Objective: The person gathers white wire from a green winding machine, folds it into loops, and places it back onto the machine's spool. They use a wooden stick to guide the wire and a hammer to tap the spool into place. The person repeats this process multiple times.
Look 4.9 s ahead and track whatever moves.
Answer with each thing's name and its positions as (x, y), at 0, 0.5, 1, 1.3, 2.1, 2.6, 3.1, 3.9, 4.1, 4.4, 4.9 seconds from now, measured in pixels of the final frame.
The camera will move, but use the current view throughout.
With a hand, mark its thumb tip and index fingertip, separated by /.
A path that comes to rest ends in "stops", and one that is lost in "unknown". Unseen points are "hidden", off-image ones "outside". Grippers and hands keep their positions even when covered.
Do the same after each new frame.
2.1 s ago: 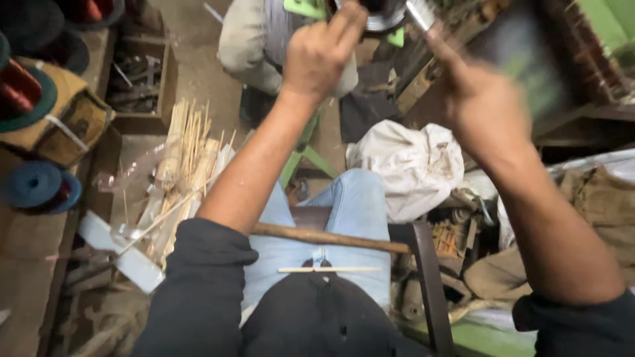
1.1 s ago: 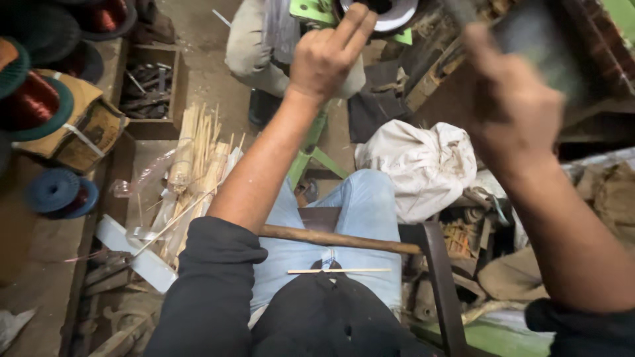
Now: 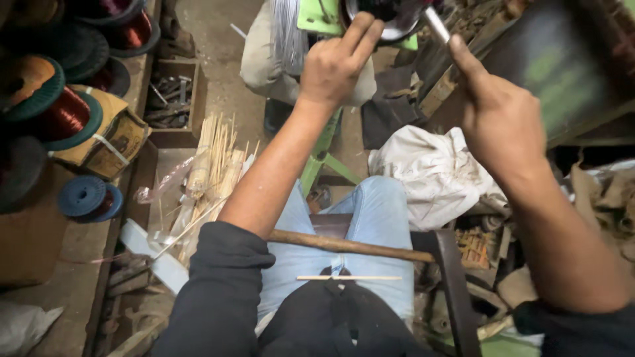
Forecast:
small red-tipped metal hammer: (437, 24) (479, 18) (398, 41) (422, 37) (386, 40) (473, 9) (425, 16) (426, 19) (391, 30) (394, 29) (448, 64)
left hand: (362, 49)/(378, 21) (346, 21)/outside (343, 12)/outside (348, 22)/outside (344, 26)/outside (352, 33)/outside (360, 33)/(354, 14) (363, 32)/(356, 15) (356, 36)/(346, 10) (357, 39)/(341, 12) (364, 44)/(358, 20)
right hand: (475, 92)/(449, 51) (452, 73)/(457, 33) (412, 108)/(424, 75) (425, 95)/(438, 61) (406, 86)/(416, 57) (455, 86)/(475, 49) (460, 72)/(449, 31) (456, 75)/(443, 29) (424, 78)/(432, 39) (417, 79)/(428, 40) (461, 129)/(465, 91)

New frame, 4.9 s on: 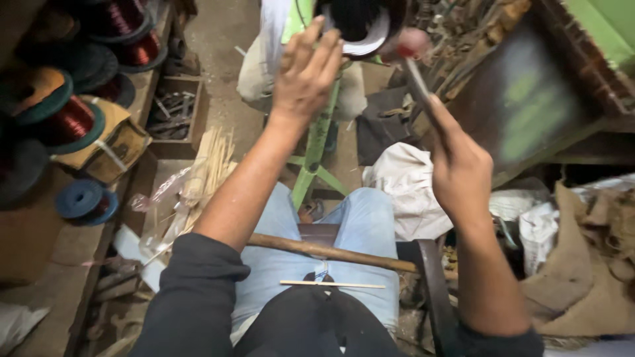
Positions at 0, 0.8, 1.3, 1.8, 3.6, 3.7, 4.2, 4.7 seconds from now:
small red-tipped metal hammer: (415, 77) (310, 267) (323, 272) stops
large bundle of white wire: (274, 30) (274, 30) (274, 30) (274, 30) (274, 30) (274, 30) (387, 66) (452, 153)
cylindrical motor housing on green winding stand: (359, 22) (336, 23) hidden hidden (385, 25) (357, 25) (354, 19) (354, 19)
left hand: (346, 61)/(340, 40) (309, 53)/(301, 28) unknown
right hand: (433, 139)/(434, 103) (328, 287)/(324, 280) (328, 271)/(324, 264) (331, 265)/(329, 258) (330, 266)/(327, 257) (330, 265)/(328, 257) (326, 271)/(321, 266) (429, 221)/(491, 208)

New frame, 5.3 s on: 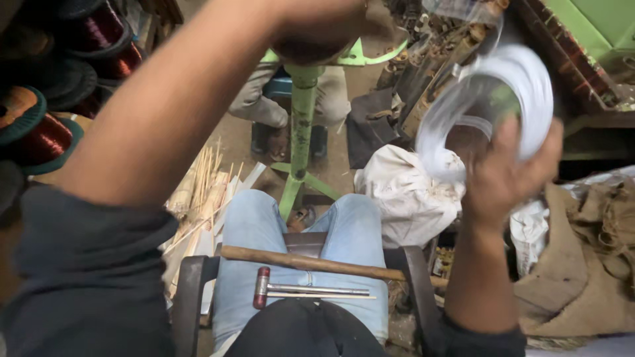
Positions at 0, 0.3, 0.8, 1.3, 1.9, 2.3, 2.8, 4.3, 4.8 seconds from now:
large bundle of white wire: (486, 111) (409, 42) (363, 100) (360, 105) stops
cylindrical motor housing on green winding stand: (313, 48) (313, 48) (315, 17) (316, 22) (311, 14) (317, 17) (311, 42) stops
right hand: (508, 121)/(508, 117) (413, 22)/(423, 24) (366, 54)/(416, 12) (333, 10)/outside (333, 31)/outside (379, 178)/(390, 160) (392, 188)/(391, 183) (382, 192)/(382, 187) (381, 193)/(382, 188)

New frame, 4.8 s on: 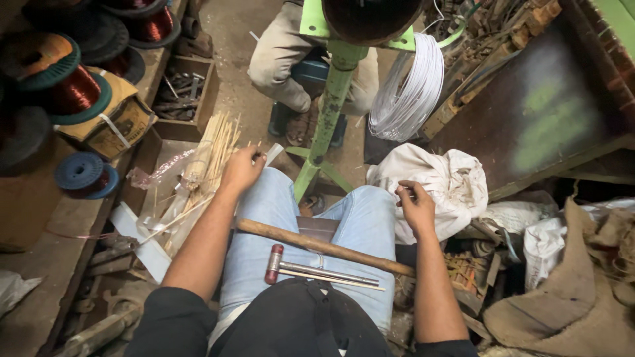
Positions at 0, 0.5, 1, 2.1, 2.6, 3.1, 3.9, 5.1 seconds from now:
left hand: (265, 157)/(259, 154) (266, 157)/(259, 155) (266, 157)/(259, 154) (266, 158)/(260, 155) (266, 160)/(261, 157) (266, 161)/(261, 158) (271, 159)/(266, 152) (264, 149)/(250, 130)
right hand: (399, 189)/(399, 184) (397, 188)/(397, 184) (396, 188)/(397, 185) (395, 189)/(396, 186) (394, 189)/(395, 185) (394, 189)/(396, 186) (394, 189)/(394, 185) (435, 178)/(441, 172)

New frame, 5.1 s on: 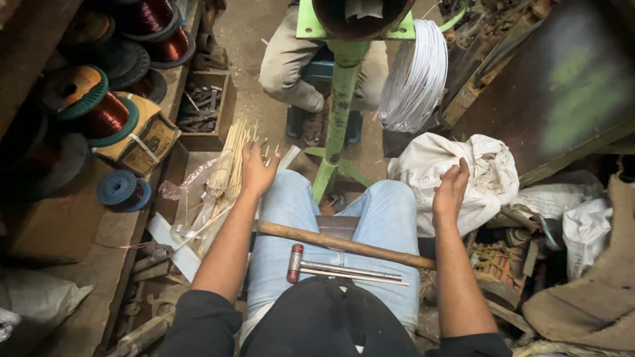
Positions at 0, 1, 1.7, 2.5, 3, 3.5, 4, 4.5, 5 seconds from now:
small coil of white wire: hidden hidden hidden hidden (514, 71) (497, 34) (434, 177) (360, 196) (342, 204)
left hand: (280, 153)/(265, 135) (284, 150)/(271, 135) (281, 154)/(267, 137) (329, 188)/(327, 166) (337, 203)/(341, 183) (333, 202)/(335, 182) (345, 208)/(350, 193) (308, 177)/(326, 181) (284, 171)/(327, 192)
right hand: (456, 166)/(463, 159) (454, 164)/(457, 158) (465, 164)/(457, 154) (440, 40)/(448, 30) (482, 18)/(474, 4) outside (482, 151)/(470, 155) (399, 229)/(386, 224) (355, 251)/(353, 231)

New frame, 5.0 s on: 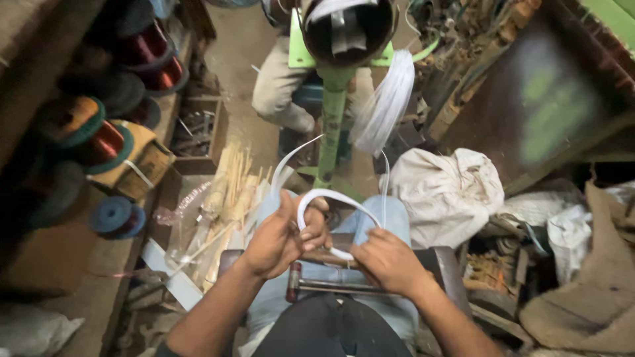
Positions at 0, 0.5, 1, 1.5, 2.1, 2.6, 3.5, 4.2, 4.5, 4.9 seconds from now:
small coil of white wire: (337, 220) (332, 217) (320, 218) (320, 209) (324, 212) (337, 227) (394, 213) (366, 248) (366, 225) (372, 241)
left hand: (281, 190)/(323, 209) (284, 208)/(299, 241) (255, 199)/(270, 236) (282, 216)/(295, 255) (287, 219)/(299, 258) (304, 229)/(306, 271) (332, 228)/(330, 237) (347, 266)/(371, 269) (353, 232)/(366, 234) (366, 259)/(395, 235)
right hand: (352, 266)/(349, 246) (332, 266)/(335, 253) (354, 261)/(355, 256) (329, 276)/(341, 267) (330, 283)/(345, 268) (347, 299)/(354, 279) (414, 223)/(403, 220) (378, 234)/(372, 211) (386, 217)/(380, 205) (398, 223)/(391, 219)

